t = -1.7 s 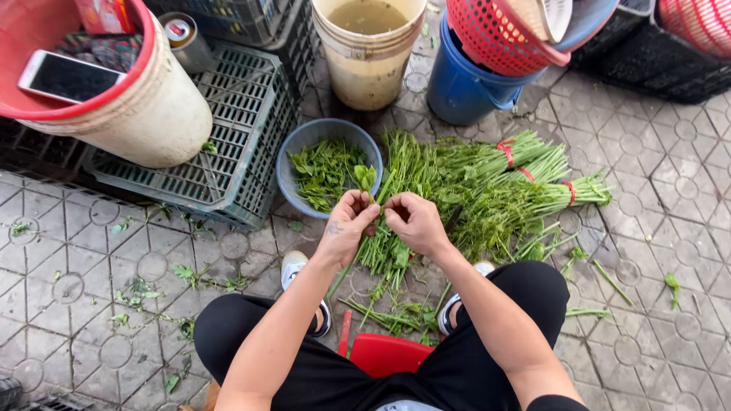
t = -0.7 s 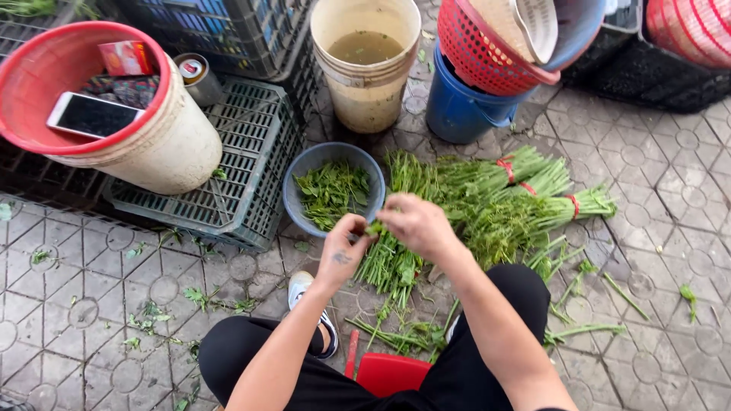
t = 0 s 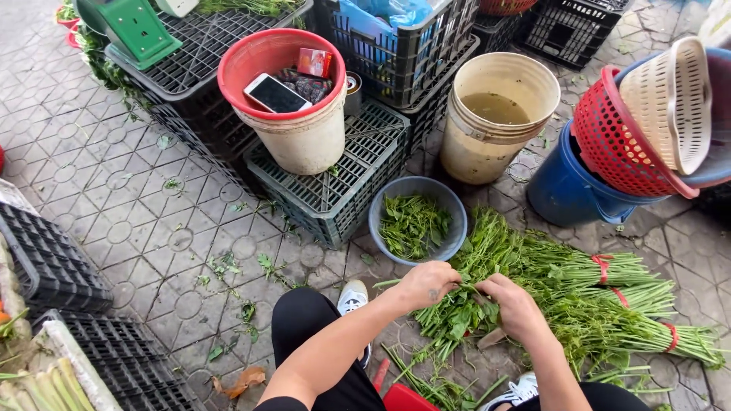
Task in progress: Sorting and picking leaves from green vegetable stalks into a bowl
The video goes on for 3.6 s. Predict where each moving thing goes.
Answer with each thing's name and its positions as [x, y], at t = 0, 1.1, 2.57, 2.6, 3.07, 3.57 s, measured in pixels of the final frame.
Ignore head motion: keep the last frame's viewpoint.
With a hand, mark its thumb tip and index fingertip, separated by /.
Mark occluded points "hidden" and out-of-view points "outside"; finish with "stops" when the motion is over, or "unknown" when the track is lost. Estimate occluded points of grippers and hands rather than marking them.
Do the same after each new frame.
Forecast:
thick green vegetable stalk: [469, 285] [606, 246] [463, 267] [463, 271] [446, 267] [449, 238]
left hand: [451, 283]/[457, 283] [457, 320]/[463, 313] [430, 276]/[440, 269] [430, 276]/[440, 269] [452, 266]/[454, 267] [443, 257]/[450, 255]
right hand: [478, 343]/[477, 289] [631, 254]/[638, 247] [506, 286]/[501, 277] [511, 285]/[504, 275] [469, 306]/[470, 300] [476, 357]/[476, 329]

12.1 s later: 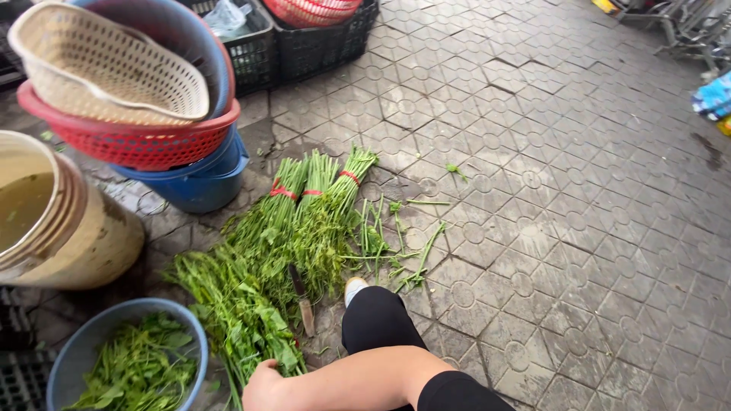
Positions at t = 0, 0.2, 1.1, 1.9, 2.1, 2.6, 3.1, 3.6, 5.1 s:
thin leafy green stalk: hidden hidden hidden hidden hidden [258, 337] [277, 337] [274, 277] outside
right hand: [254, 409]/[259, 404] outside [281, 396]/[286, 389] [290, 360]/[296, 353] [298, 345]/[302, 342] [276, 351]/[281, 345] [304, 356]/[307, 348] [322, 275]/[312, 270] [283, 337]/[280, 344]

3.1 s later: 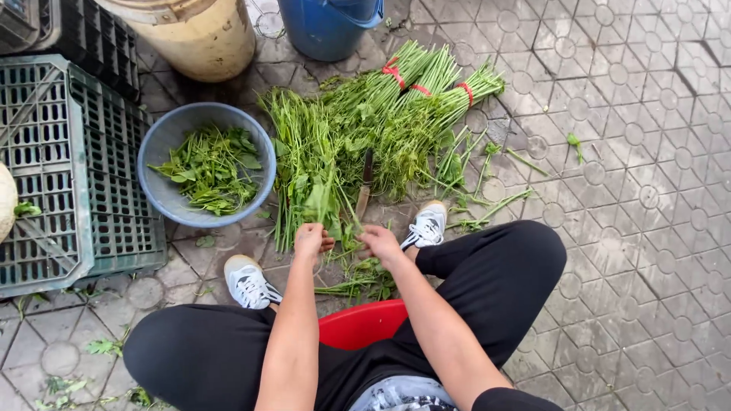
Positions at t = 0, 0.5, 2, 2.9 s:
thin leafy green stalk: [343, 205] [402, 139] [293, 193] [323, 171]
left hand: [324, 226]/[326, 229] [333, 228]/[319, 221] [251, 198]/[257, 207] [305, 168]/[314, 173]
right hand: [360, 234]/[362, 229] [451, 161]/[440, 151] [406, 193]/[395, 199] [380, 147]/[378, 145]

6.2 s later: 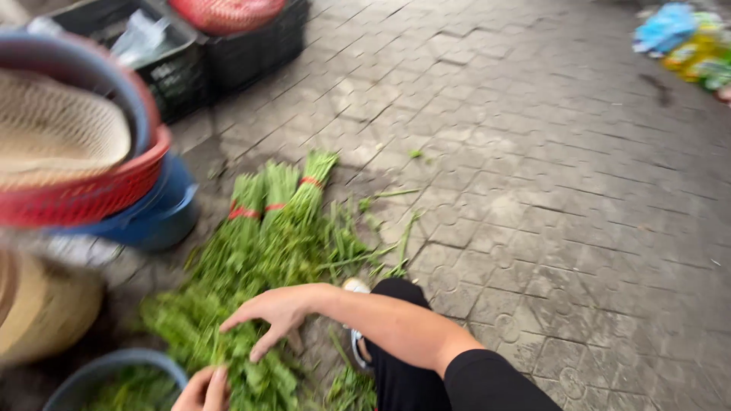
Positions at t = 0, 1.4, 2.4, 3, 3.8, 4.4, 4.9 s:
thin leafy green stalk: [219, 356] [180, 408] [201, 392] [196, 386] [186, 404] outside outside
left hand: [231, 375]/[229, 368] [176, 406]/[188, 405] [198, 400]/[200, 392] [190, 400]/[188, 391] [184, 407]/[189, 394] outside outside
right hand: [252, 360]/[223, 327] [257, 284]/[235, 259] [214, 390]/[200, 385] [210, 382]/[204, 375] [202, 287]/[199, 289] [104, 399]/[87, 377] outside

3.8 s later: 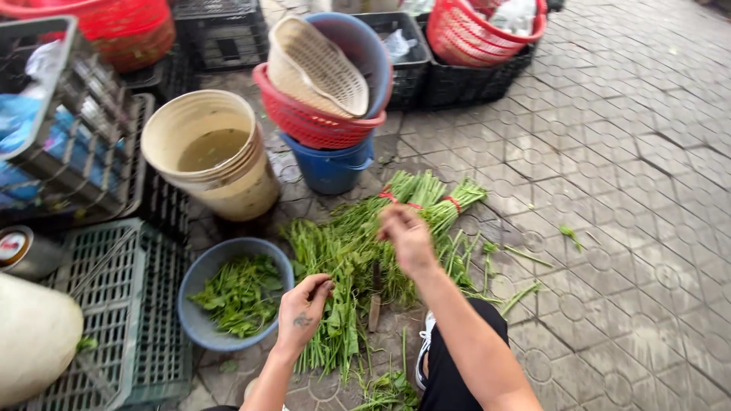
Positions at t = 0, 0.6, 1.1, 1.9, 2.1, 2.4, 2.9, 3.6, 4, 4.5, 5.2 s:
thin leafy green stalk: [329, 285] [265, 305] [280, 304] [258, 294] [241, 301] [280, 282] [333, 286] [319, 280] [328, 286] [318, 290] [312, 281]
left hand: [328, 286]/[333, 281] [263, 310]/[267, 304] [280, 303]/[283, 297] [245, 283]/[251, 278] [220, 286]/[226, 281] [273, 270]/[274, 265] [329, 287]/[330, 280] [312, 293]/[313, 291] [320, 290]/[318, 288] [307, 299]/[307, 293] [308, 297]/[308, 287]
right hand: [383, 216]/[381, 215] [294, 248]/[291, 229] [279, 290]/[278, 289] [348, 341]/[351, 340] [418, 368]/[416, 363] [381, 307]/[379, 300] [333, 278]/[330, 275] [441, 245]/[420, 213] [341, 281]/[344, 276] [333, 289]/[329, 284] [320, 266]/[318, 264]

